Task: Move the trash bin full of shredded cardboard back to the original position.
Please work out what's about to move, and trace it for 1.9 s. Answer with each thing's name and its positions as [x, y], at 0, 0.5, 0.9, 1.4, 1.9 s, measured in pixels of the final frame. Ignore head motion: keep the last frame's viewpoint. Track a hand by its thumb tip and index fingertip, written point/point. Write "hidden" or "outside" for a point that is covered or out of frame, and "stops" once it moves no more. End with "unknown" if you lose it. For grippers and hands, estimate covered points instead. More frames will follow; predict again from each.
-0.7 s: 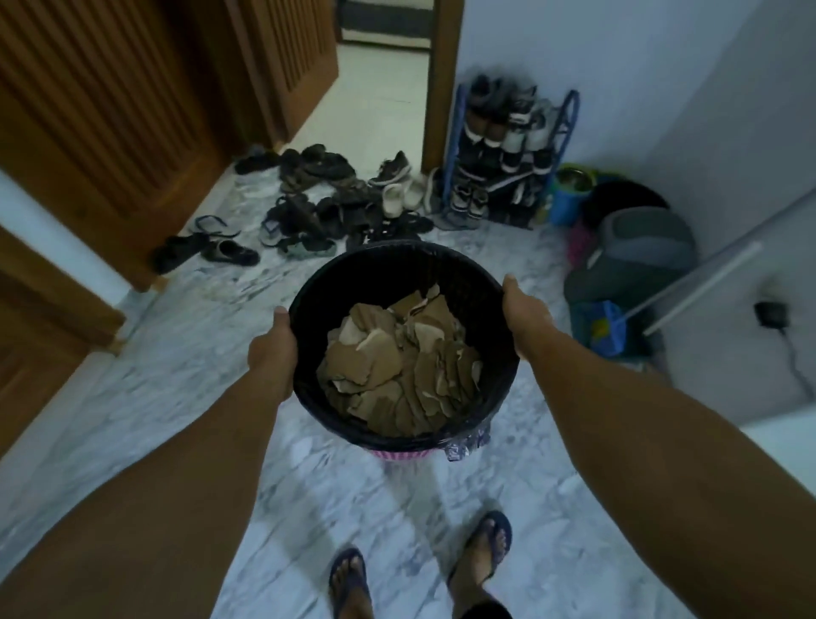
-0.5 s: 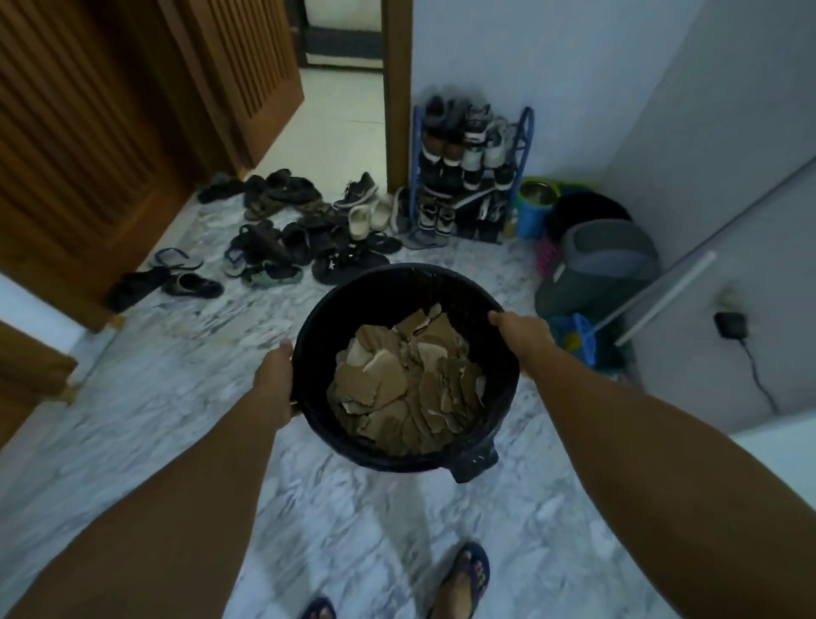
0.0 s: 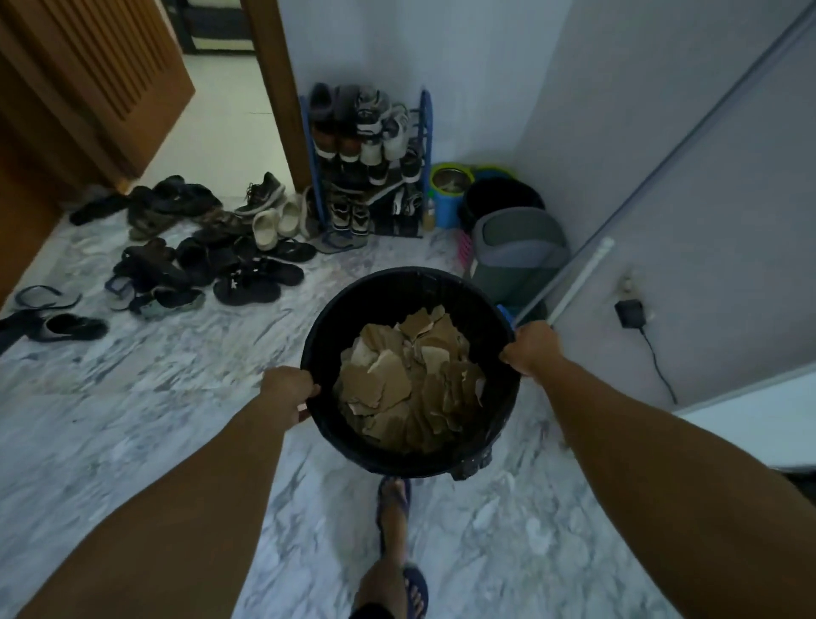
black-lined trash bin with shredded cardboard: [411, 373] [503, 333] [548, 343] [543, 389] [534, 392]
left hand: [316, 388]/[316, 383] [423, 335]/[426, 329] [475, 337]/[475, 331] [482, 392]/[484, 386] [482, 394]/[479, 387]
right hand: [499, 351]/[516, 352] [582, 338]/[590, 340] [613, 352]/[615, 350] [597, 384]/[605, 381] [582, 388]/[591, 392]

